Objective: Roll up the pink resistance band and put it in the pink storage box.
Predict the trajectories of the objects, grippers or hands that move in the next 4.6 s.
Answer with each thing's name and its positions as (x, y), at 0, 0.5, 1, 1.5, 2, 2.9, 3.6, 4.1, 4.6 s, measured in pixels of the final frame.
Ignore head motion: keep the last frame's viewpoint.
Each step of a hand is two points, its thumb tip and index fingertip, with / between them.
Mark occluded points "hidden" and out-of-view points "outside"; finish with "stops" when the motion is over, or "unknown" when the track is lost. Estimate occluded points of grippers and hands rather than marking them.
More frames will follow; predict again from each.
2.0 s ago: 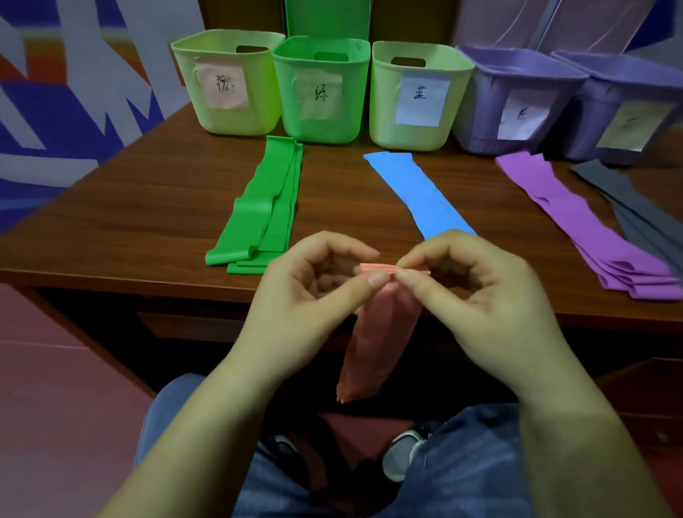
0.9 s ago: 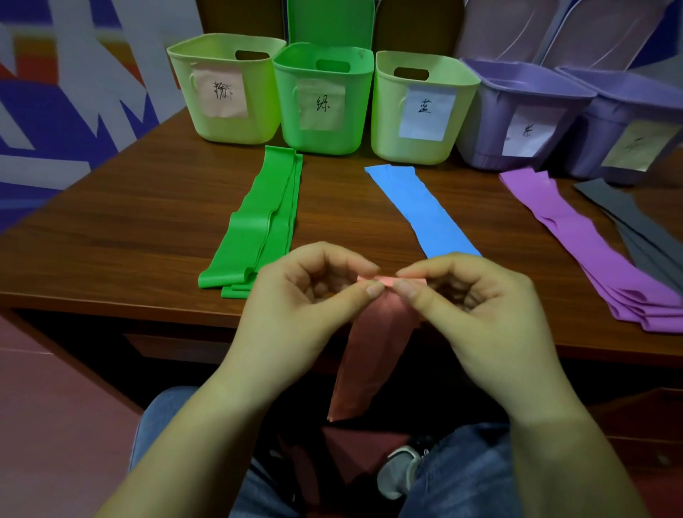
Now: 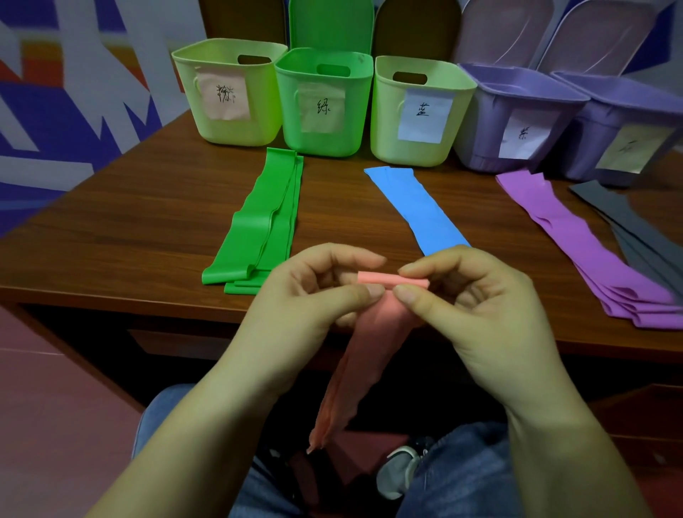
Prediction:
left hand: (399, 304)/(395, 271) (391, 289)/(398, 279) (401, 304)/(390, 261) (386, 286)/(387, 273) (380, 301)/(382, 273) (380, 290)/(380, 279) (374, 287)/(377, 278) (377, 289)/(389, 278) (389, 304)/(383, 272)
right hand: (395, 294)/(399, 276) (395, 293)/(398, 277) (397, 293)/(391, 281) (397, 295)/(403, 272) (399, 290)/(395, 271) (391, 283)/(387, 281) (375, 292)/(381, 283) (387, 294)/(391, 275) (394, 290)/(389, 275)

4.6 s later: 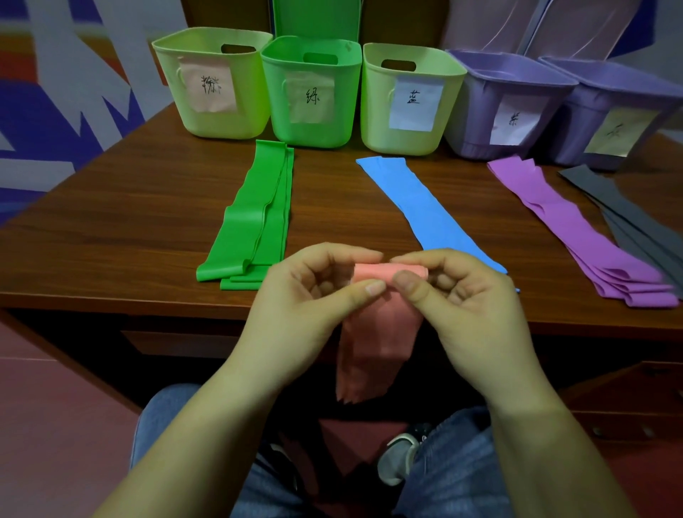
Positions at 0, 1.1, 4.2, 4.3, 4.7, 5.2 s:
pink resistance band: (382, 323) (394, 322) hidden (389, 307) (390, 303) (400, 305)
left hand: (390, 293)/(383, 261) (386, 263)/(400, 272) unknown

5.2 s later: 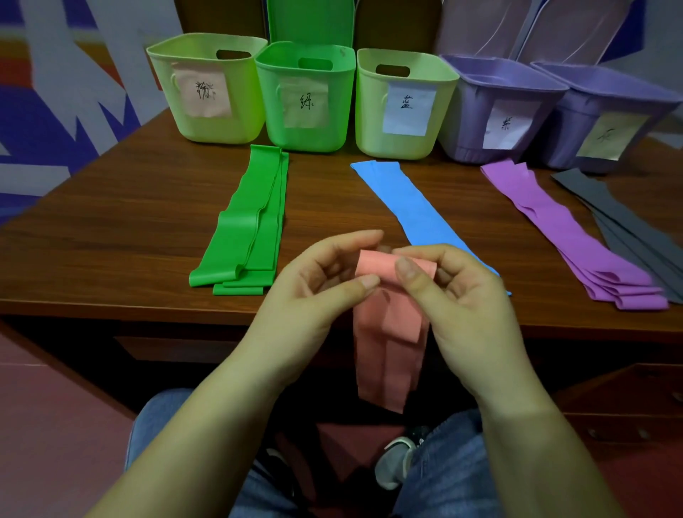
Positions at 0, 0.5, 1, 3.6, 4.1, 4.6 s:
pink resistance band: (391, 310) (385, 306) (386, 298) hidden hidden (383, 283)
left hand: (378, 283)/(385, 241) (379, 282)/(388, 253) (389, 271)/(385, 264) unknown
right hand: (398, 266)/(389, 256) (394, 264)/(392, 250) (389, 290)/(397, 252) unknown

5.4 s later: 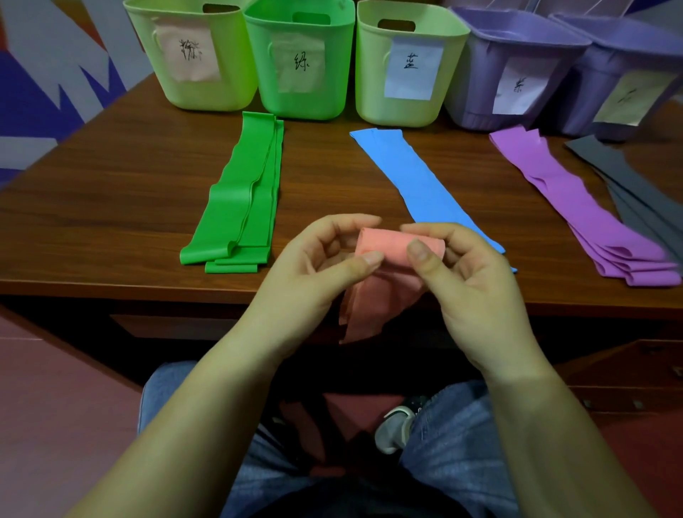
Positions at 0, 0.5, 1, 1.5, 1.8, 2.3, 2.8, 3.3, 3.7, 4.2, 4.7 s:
pink resistance band: (391, 265) (394, 273) (397, 268) (396, 266) (397, 261) (401, 263) (407, 253) (401, 263) (394, 260) (382, 258) (397, 274)
left hand: (376, 260)/(384, 225) (388, 271)/(389, 230) (393, 267)/(387, 230) (392, 263)/(383, 221) (402, 266)/(385, 229) (393, 286)/(390, 228) (394, 268)/(393, 239) (396, 255)/(409, 260) (390, 269)/(408, 253) (364, 236)/(382, 247) (393, 260)/(411, 258)
right hand: (408, 247)/(400, 231) (409, 243)/(402, 232) (402, 249)/(406, 227) (393, 259)/(405, 226) (402, 269)/(403, 225) (400, 262)/(402, 241) (406, 275)/(427, 207) (387, 300)/(420, 204) (410, 267)/(409, 250) (386, 313)/(385, 298) (394, 271)/(397, 261)

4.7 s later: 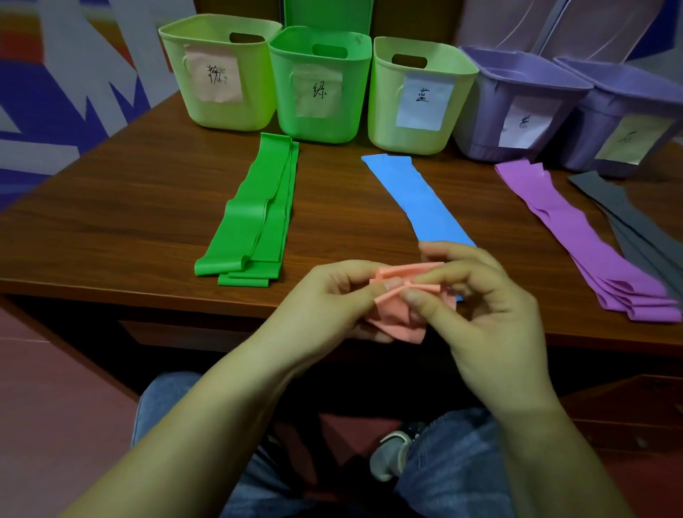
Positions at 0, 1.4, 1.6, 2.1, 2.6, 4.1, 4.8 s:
pink resistance band: (406, 297) (391, 282) (390, 279) (394, 275) (397, 301) (382, 266) (394, 124)
left hand: (403, 283)/(420, 281) (388, 270)/(399, 295) (392, 275)/(402, 291) (400, 258)/(403, 275) (391, 298)/(399, 277) (373, 252)/(382, 249) (378, 131)/(378, 117)
right hand: (404, 293)/(407, 284) (411, 292)/(410, 292) (405, 286)/(405, 286) (390, 302)/(402, 277) (408, 275)/(390, 276) (373, 266)/(391, 227) (389, 144)/(396, 103)

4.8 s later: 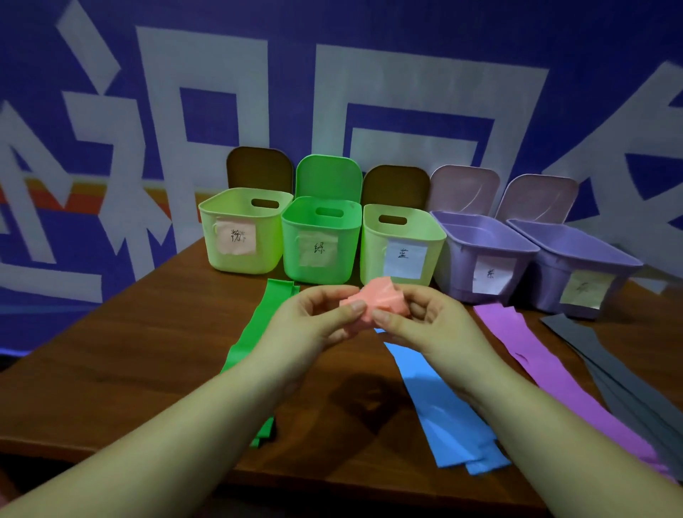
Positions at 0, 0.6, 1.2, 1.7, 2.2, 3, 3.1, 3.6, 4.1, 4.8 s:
pink resistance band: (376, 301) (346, 196) (295, 111) (244, 141) (269, 213) (277, 231) (276, 231) (283, 228) (281, 224) (279, 229)
left hand: (362, 307)/(363, 293) (333, 196)/(340, 200) (286, 124)/(289, 111) (258, 145)/(250, 137) (272, 215)/(271, 212) (280, 234)/(280, 230) (277, 236)/(279, 232) (282, 231)/(285, 221) (278, 230)/(275, 222) (273, 228)/(277, 232)
right hand: (372, 318)/(376, 287) (352, 210)/(349, 188) (292, 118)/(304, 88) (266, 155)/(261, 131) (285, 195)/(282, 189) (285, 200)/(283, 197) stops

